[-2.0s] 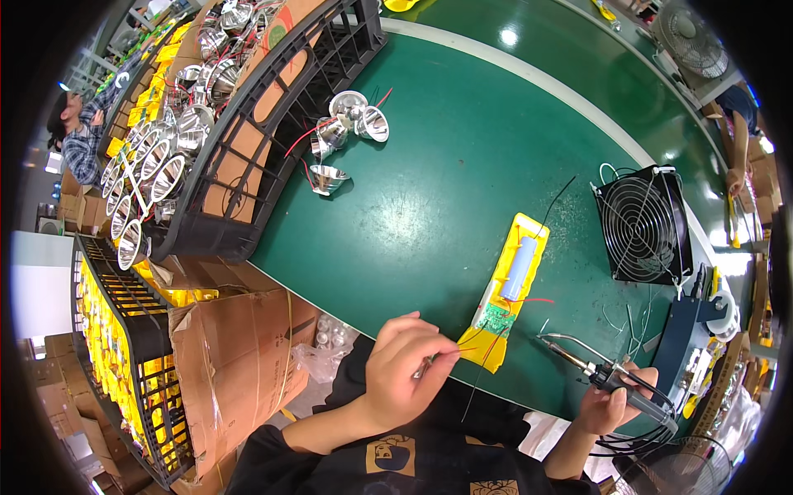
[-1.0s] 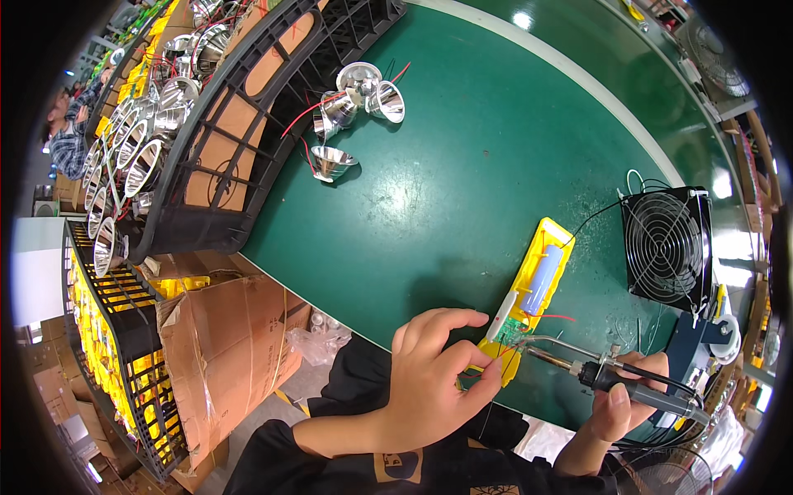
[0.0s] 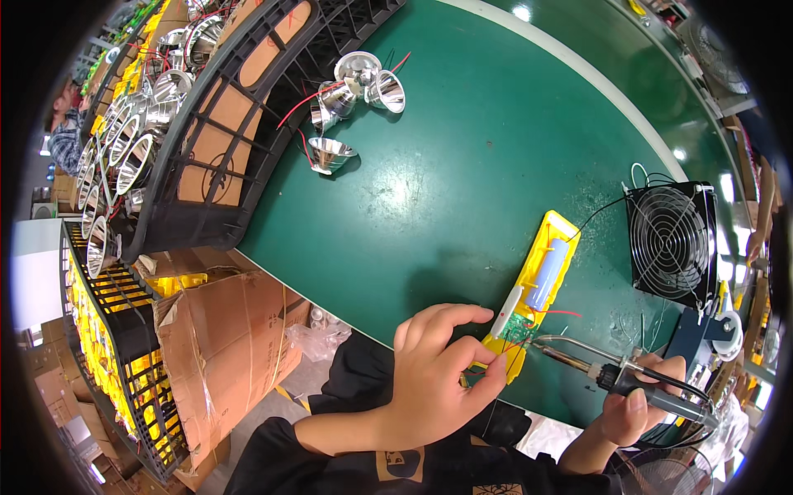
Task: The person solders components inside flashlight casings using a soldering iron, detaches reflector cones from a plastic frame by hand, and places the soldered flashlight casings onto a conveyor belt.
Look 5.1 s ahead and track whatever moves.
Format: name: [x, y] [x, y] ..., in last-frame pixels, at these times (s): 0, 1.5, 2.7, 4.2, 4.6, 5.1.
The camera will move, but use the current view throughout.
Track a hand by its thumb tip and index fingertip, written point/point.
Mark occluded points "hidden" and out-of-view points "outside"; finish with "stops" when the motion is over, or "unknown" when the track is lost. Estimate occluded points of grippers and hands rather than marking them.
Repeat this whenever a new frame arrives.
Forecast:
soldering iron: [623, 382] [596, 378] [568, 255] [610, 329] stops
yellow flashlight casing: [535, 291] [566, 10] outside stops
plastic frame of reflector cones: [111, 171] [111, 171] [167, 154] [502, 336] [451, 305] [403, 352]
silver reflector cone with wires: [466, 379] hidden [507, 3] stops
left hand: [491, 363]/[482, 363] [581, 34]/[564, 7] [113, 163]/[112, 162] [474, 141]/[489, 128] [446, 171]/[451, 155] [333, 194]/[362, 202]
right hand: [635, 393]/[643, 371] [591, 378]/[594, 375] [595, 269]/[568, 254] [637, 320]/[682, 219] [532, 287]/[576, 232] [565, 185]/[581, 93]

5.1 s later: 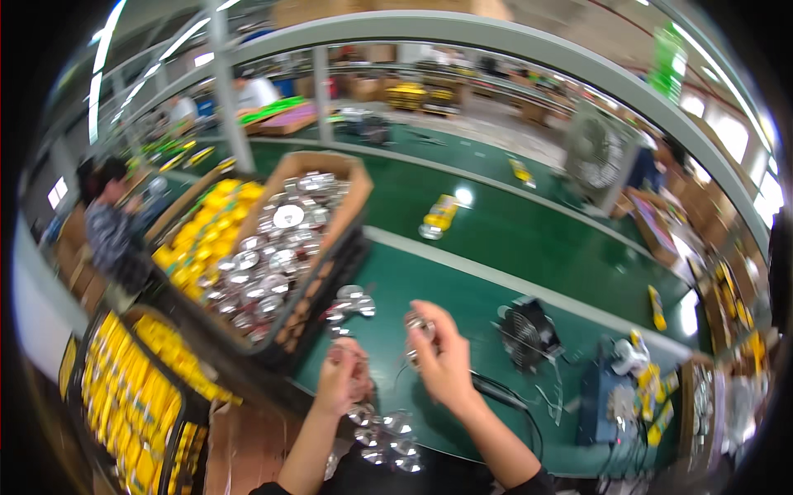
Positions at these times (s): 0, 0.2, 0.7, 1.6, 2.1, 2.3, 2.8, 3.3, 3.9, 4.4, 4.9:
plastic frame of reflector cones: [378, 423] [356, 423] [368, 395] [425, 372] [430, 366] [431, 371] [327, 366] [331, 347] [197, 373] [320, 323] [350, 340]
silver reflector cone with wires: [419, 329] [321, 223] hidden hidden hidden hidden hidden hidden hidden hidden hidden
silver reflector cone with wires: [339, 353] [311, 371] [302, 343] hidden hidden hidden hidden hidden hidden hidden hidden
silver reflector cone with wires: hidden hidden hidden [449, 369] [452, 369] [451, 377] [337, 219] hidden hidden hidden hidden
silver reflector cone with wires: hidden hidden hidden [396, 377] [407, 367] [401, 374] [300, 356] [291, 349] [193, 386] [302, 342] [328, 355]
left hand: [343, 348]/[353, 354] [318, 359]/[328, 361] [308, 330]/[317, 336] [301, 186]/[288, 175] [421, 369]/[406, 350] [415, 373]/[402, 358] [299, 350]/[312, 338] [291, 337]/[300, 335] [191, 376]/[204, 369] [300, 334]/[306, 327] [319, 348]/[330, 337]
right hand: [408, 330]/[411, 304] [312, 240]/[330, 206] [384, 399]/[385, 369] [447, 363]/[438, 365] [452, 359]/[452, 354] [444, 369]/[447, 367] [336, 221]/[338, 216] [362, 372]/[369, 347] [337, 291]/[336, 269] [304, 318]/[314, 320] [331, 329]/[344, 335]

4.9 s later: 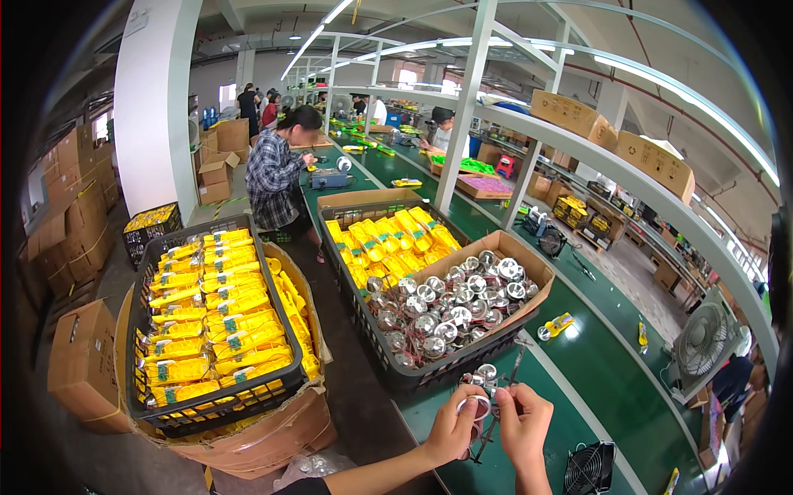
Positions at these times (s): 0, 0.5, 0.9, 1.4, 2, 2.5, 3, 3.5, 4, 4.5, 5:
plastic frame of reflector cones: [498, 406] [550, 410] [556, 420] [593, 431] [597, 449] outside hidden hidden hidden hidden hidden
silver reflector cone with wires: [473, 407] [518, 409] [519, 422] [492, 295] hidden hidden hidden hidden hidden hidden hidden
silver reflector cone with wires: hidden hidden hidden [533, 456] [500, 458] hidden hidden hidden hidden hidden hidden
left hand: [475, 399]/[481, 395] [523, 399]/[526, 395] [530, 414]/[531, 412] [492, 283]/[497, 282] [513, 461]/[512, 450] [497, 287]/[483, 259] [452, 447]/[451, 446] [457, 443]/[456, 443] [461, 446]/[460, 447] [470, 454]/[472, 453] [477, 459]/[478, 455]
right hand: [500, 391]/[503, 401] [550, 402]/[548, 410] [553, 414]/[551, 423] [593, 423]/[587, 437] [601, 442]/[587, 453] outside unknown

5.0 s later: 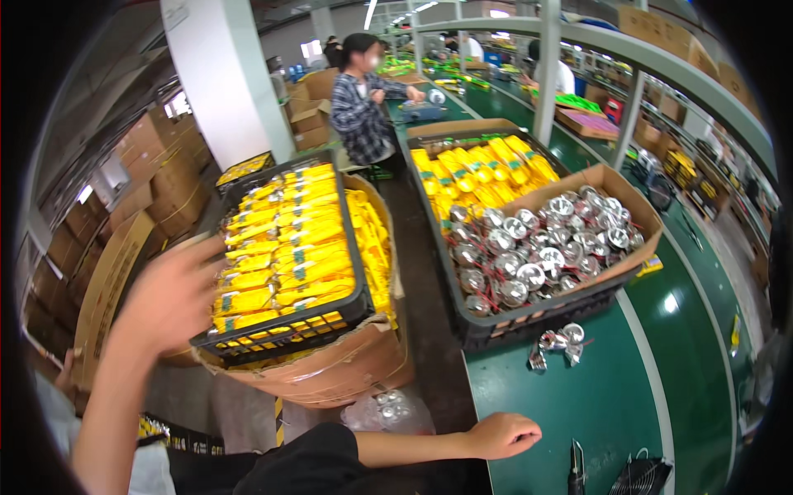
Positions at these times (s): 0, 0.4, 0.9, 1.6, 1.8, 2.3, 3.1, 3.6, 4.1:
left hand: [534, 438]/[536, 433] [526, 436]/[530, 434] [505, 419]/[509, 417] [529, 425]/[533, 423] [528, 428]/[531, 426] [524, 430]/[528, 424] [517, 490]/[517, 488] [523, 439]/[522, 438] [601, 447]/[609, 435]
right hand: outside outside outside outside outside outside outside/[691, 494] unknown

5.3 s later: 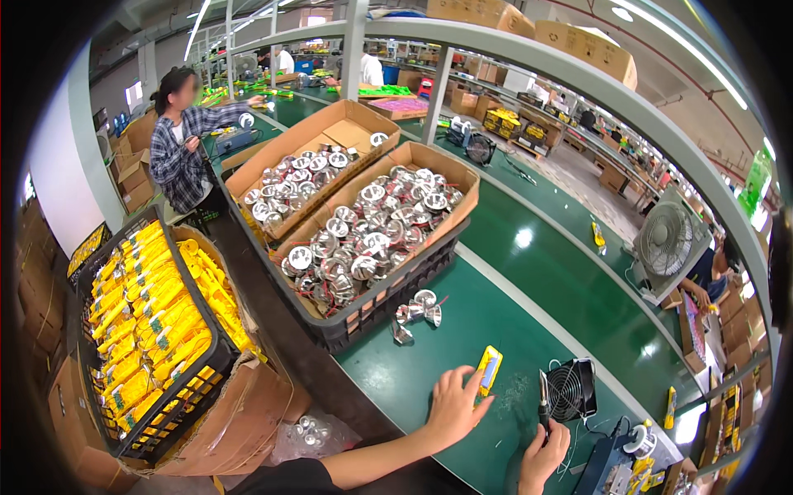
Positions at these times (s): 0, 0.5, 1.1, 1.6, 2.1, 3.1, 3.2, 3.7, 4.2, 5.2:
soldering iron: [544, 418] [518, 410] [549, 418] [551, 417] [540, 428] [520, 446] [520, 446] [512, 442] [511, 442] [536, 455]
silver reflector cone with wires: [401, 334] [401, 334] [401, 334] [389, 347] [435, 415] [449, 420] stops
left hand: [489, 403]/[482, 380] [523, 415]/[528, 408] [415, 356]/[410, 352] [391, 333]/[390, 335] [453, 414]/[451, 411] [461, 422]/[455, 421] stops
right hand: [542, 428]/[550, 422] [505, 444]/[508, 435] [558, 415]/[552, 411] [555, 412]/[556, 409] [552, 426]/[550, 422] [525, 444]/[532, 458] [524, 444]/[531, 457] [513, 441]/[526, 450] [512, 441]/[526, 452] [543, 454]/[549, 462]

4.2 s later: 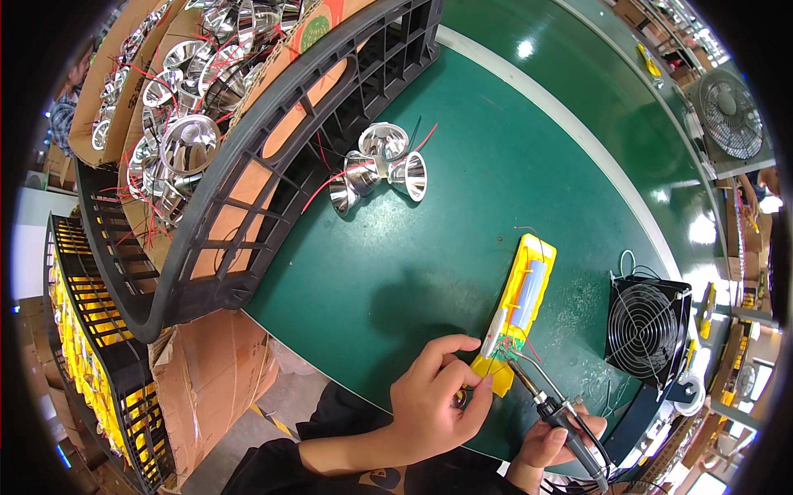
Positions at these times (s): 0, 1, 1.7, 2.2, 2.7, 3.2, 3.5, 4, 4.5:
soldering iron: [556, 417] [584, 435] [580, 429] [583, 430] [565, 412] [562, 410] [565, 411] [565, 412] [574, 420]
left hand: [481, 377]/[468, 385] [477, 374]/[466, 379] [462, 370]/[471, 356] [470, 390]/[474, 389] [483, 373]/[478, 379] [485, 372]/[479, 380] unknown
right hand: [558, 429]/[572, 420] [594, 449]/[596, 435] [590, 440]/[588, 430] [598, 444]/[597, 431] [575, 421]/[580, 413] [571, 422]/[571, 414] [574, 423]/[575, 417] [576, 420]/[581, 415] [582, 429]/[589, 418]

